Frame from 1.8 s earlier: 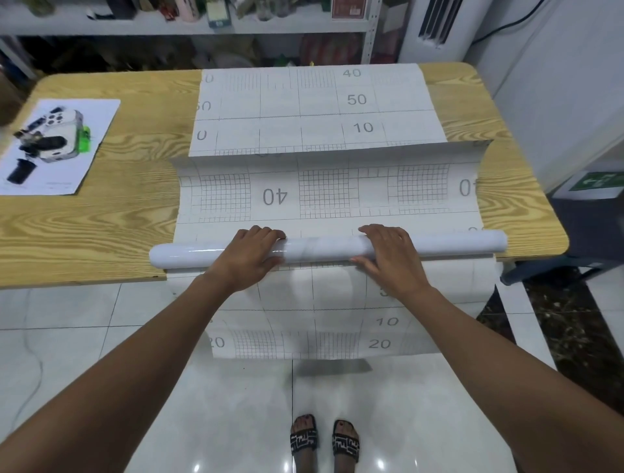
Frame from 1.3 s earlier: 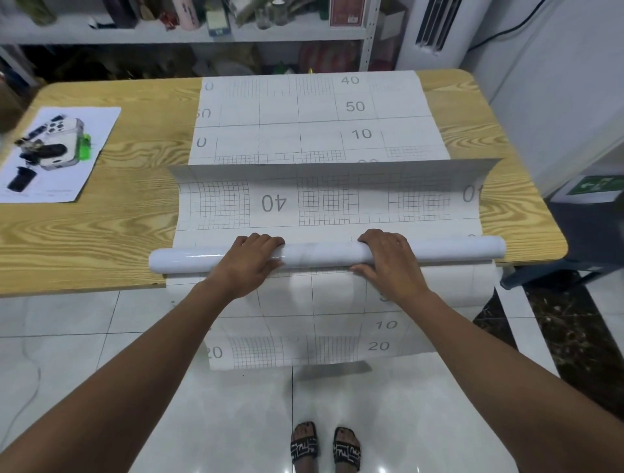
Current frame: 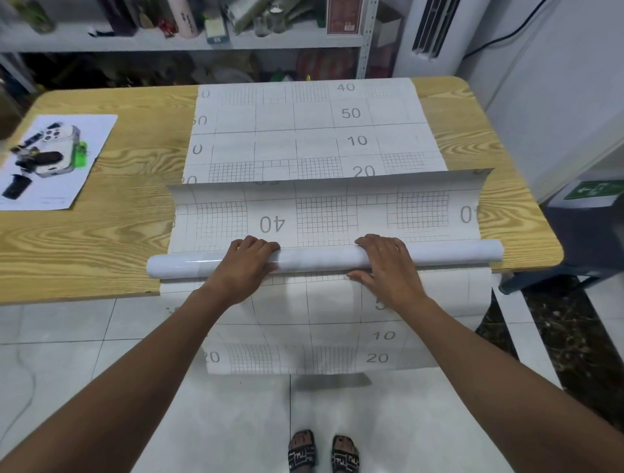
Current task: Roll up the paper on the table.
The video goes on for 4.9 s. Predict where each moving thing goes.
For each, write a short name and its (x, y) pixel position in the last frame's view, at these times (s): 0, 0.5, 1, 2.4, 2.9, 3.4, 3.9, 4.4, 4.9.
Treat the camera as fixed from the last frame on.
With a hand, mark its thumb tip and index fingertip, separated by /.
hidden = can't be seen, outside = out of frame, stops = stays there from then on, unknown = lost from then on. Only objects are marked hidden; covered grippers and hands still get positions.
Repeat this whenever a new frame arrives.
left hand: (275, 261)/(276, 244) (277, 281)/(277, 245) (270, 274)/(277, 245) (269, 281)/(277, 247) (269, 267)/(272, 247) (273, 257)/(278, 241) (284, 270)/(279, 248) (272, 275)/(281, 248) (275, 262)/(281, 242)
right hand: (347, 274)/(360, 244) (349, 268)/(361, 245) (350, 261)/(360, 240) (352, 262)/(362, 245) (355, 255)/(362, 245) (350, 272)/(365, 247) (353, 265)/(363, 247) stops

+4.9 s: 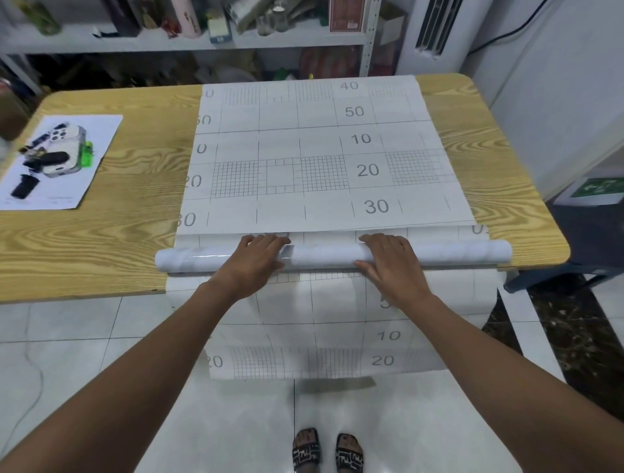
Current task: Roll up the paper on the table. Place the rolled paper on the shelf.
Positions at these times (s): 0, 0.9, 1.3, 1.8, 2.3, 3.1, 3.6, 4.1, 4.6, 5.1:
white glossy paper roll: (332, 257) (331, 256) (330, 256) (329, 256) (330, 253) (333, 125) outside outside outside outside
left hand: (280, 260)/(285, 240) (285, 277)/(287, 245) (281, 273)/(287, 245) (277, 271)/(285, 245) (281, 272)/(286, 238) (249, 171)/(273, 111) outside outside outside outside
right hand: (356, 259)/(365, 242) (354, 264)/(364, 244) (356, 257)/(365, 245) (356, 260)/(365, 241) (361, 268)/(371, 240) (408, 158)/(398, 102) outside unknown

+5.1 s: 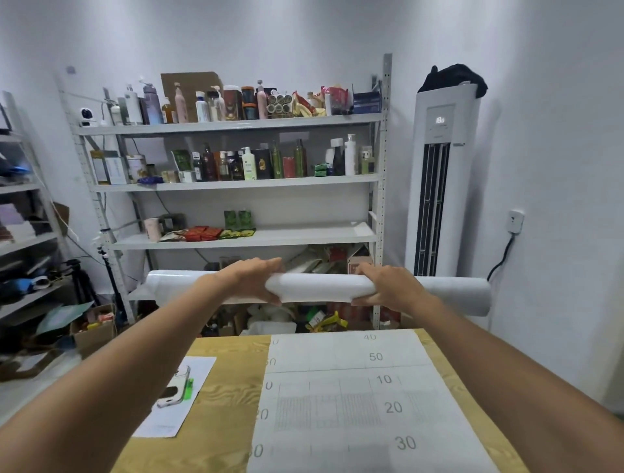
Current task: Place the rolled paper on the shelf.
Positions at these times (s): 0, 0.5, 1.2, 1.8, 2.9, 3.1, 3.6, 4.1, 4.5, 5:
white glossy paper roll: (319, 288) (272, 306) (210, 300) (197, 275) (160, 263) (158, 262) (158, 242) (180, 234) (197, 224) (210, 221)
left hand: (278, 303)/(283, 275) (228, 319)/(237, 297) (169, 311)/(176, 299) (163, 286)/(172, 274) (134, 268)/(145, 259) (134, 269)/(147, 258) (136, 249)/(145, 242) (162, 238)/(169, 232) (183, 226)/(190, 222) (199, 223)/(205, 219)
right hand: (352, 301)/(358, 277) (304, 318)/(310, 295) (243, 308)/(251, 292) (221, 281)/(230, 268) (172, 271)/(187, 259) (169, 269)/(182, 258) (169, 249)/(179, 240) (186, 241)/(197, 231) (200, 230)/(210, 223) (213, 226)/(222, 221)

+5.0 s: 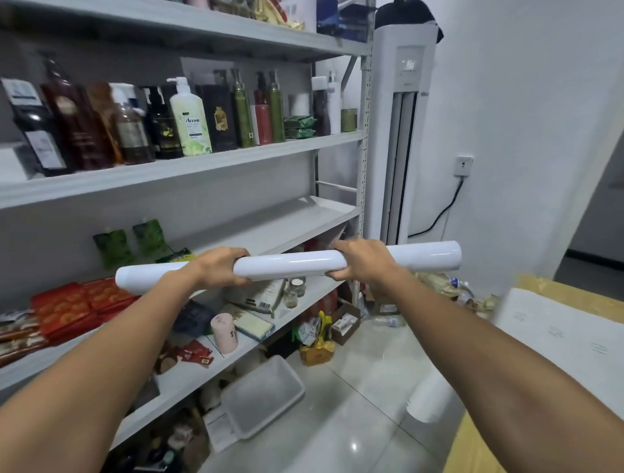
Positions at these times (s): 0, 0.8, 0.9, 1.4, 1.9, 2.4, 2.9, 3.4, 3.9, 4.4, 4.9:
white glossy paper roll: (291, 264) (274, 220) (274, 218) (272, 210) (272, 213) (282, 212) (280, 219) (275, 221) (267, 219) (271, 216) (275, 214)
left hand: (249, 281)/(251, 264) (246, 230)/(246, 223) (247, 227)/(248, 220) (251, 218)/(250, 211) (255, 220)/(253, 214) (267, 218)/(263, 213) (269, 225)/(262, 220) (264, 229)/(256, 222) (259, 226)/(250, 220) (269, 220)/(255, 215) (276, 220)/(263, 212)
right hand: (328, 273)/(332, 251) (297, 225)/(301, 214) (296, 222)/(300, 213) (290, 211)/(293, 204) (289, 211)/(290, 204) (298, 215)/(297, 207) (295, 223)/(294, 214) (289, 224)/(288, 215) (282, 223)/(281, 213) (281, 221)/(277, 207) (283, 214)/(280, 205)

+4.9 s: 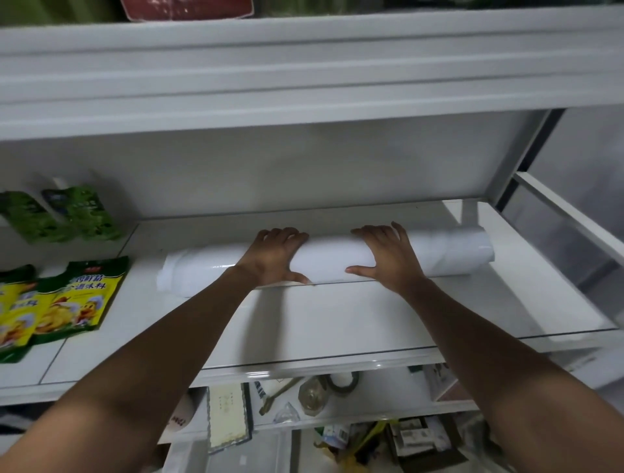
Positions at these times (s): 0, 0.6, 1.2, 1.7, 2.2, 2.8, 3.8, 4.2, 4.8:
white glossy paper roll: (327, 258) (323, 258) (322, 238) (322, 250) (324, 256) (325, 267) (321, 242) (319, 242) (310, 267)
left hand: (310, 281)/(304, 237) (293, 283)/(300, 237) (304, 246)/(292, 222) (306, 254)/(301, 228) (306, 261)/(305, 226) (313, 270)/(308, 227) (297, 254)/(302, 220) (303, 255)/(307, 212) (297, 267)/(295, 217)
right hand: (345, 267)/(356, 233) (355, 277)/(353, 242) (356, 257)/(360, 228) (357, 255)/(359, 233) (359, 262)/(360, 232) (356, 263)/(359, 228) (356, 256)/(349, 219) (350, 253)/(348, 215) (337, 264)/(343, 224)

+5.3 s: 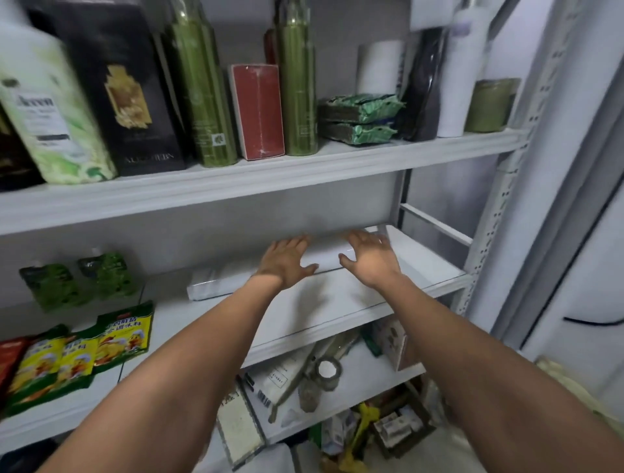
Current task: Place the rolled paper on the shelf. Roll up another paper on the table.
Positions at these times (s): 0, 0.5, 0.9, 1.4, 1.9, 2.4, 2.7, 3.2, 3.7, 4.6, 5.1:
left hand: (317, 261)/(310, 231) (447, 246)/(441, 207) (541, 272)/(539, 222) (594, 355)/(614, 287) unknown
right hand: (341, 253)/(345, 231) (475, 242)/(480, 211) (593, 278)/(605, 237) outside unknown

